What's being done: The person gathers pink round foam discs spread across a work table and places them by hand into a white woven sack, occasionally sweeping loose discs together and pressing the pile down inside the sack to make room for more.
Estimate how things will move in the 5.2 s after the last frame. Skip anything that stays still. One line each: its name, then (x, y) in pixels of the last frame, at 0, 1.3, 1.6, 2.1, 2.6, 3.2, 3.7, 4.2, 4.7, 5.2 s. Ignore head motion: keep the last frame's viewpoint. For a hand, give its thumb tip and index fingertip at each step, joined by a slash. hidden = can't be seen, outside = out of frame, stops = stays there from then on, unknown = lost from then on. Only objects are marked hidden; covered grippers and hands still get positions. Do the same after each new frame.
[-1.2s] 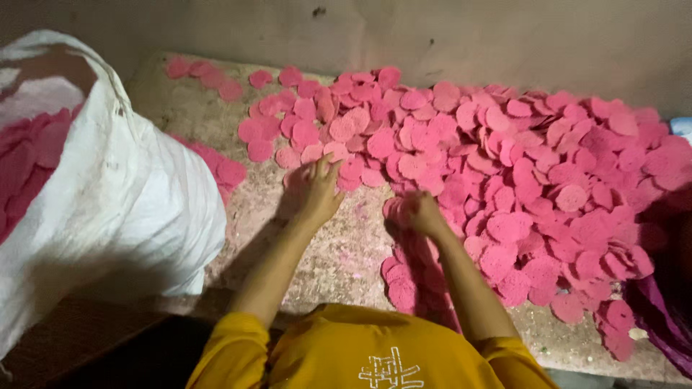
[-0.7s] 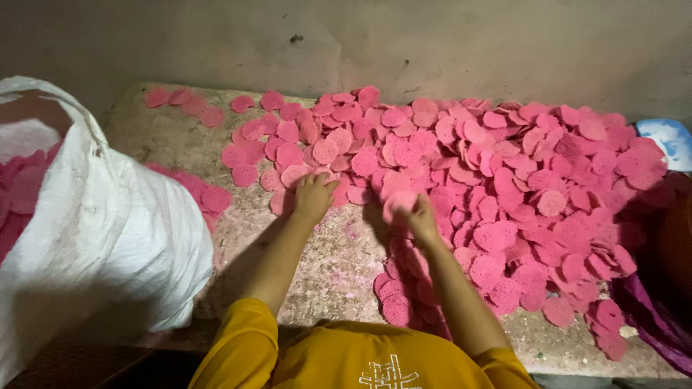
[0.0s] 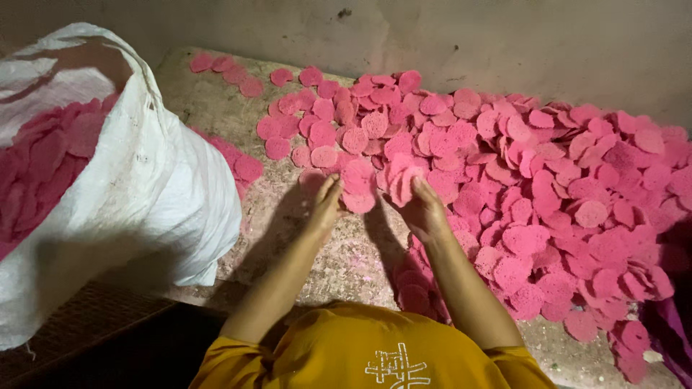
small stack of pink foam discs: (358, 185) (352, 275) (404, 274) (350, 243) outside hidden hidden hidden hidden hidden
bunch of pink foam discs: (404, 179) (676, 388) (498, 273) (356, 241) (2, 200) hidden hidden hidden hidden hidden
small stack of pink foam discs: hidden hidden hidden hidden hidden (433, 216) (348, 220) (350, 234) (144, 229) hidden
handful of pink foam discs: hidden hidden hidden hidden hidden hidden (448, 170) (401, 233) (151, 223) hidden
few pink foam discs: hidden hidden hidden hidden hidden hidden hidden hidden (396, 275) (408, 295)
left hand: (340, 182)/(337, 174) (347, 275)/(351, 254) (391, 278)/(391, 249) (333, 229)/(353, 222) (38, 218)/outside (398, 249)/(381, 208) (347, 225)/(353, 213) (349, 237)/(343, 226) (212, 242)/(165, 212) (233, 246)/(187, 227)
right hand: (416, 181)/(398, 169) outside (527, 279)/(509, 295) (454, 238)/(487, 206) (494, 252)/(503, 224) (443, 218)/(455, 217) (432, 187)/(441, 172) (411, 223)/(404, 219) (397, 267)/(397, 247) (417, 303)/(403, 275)

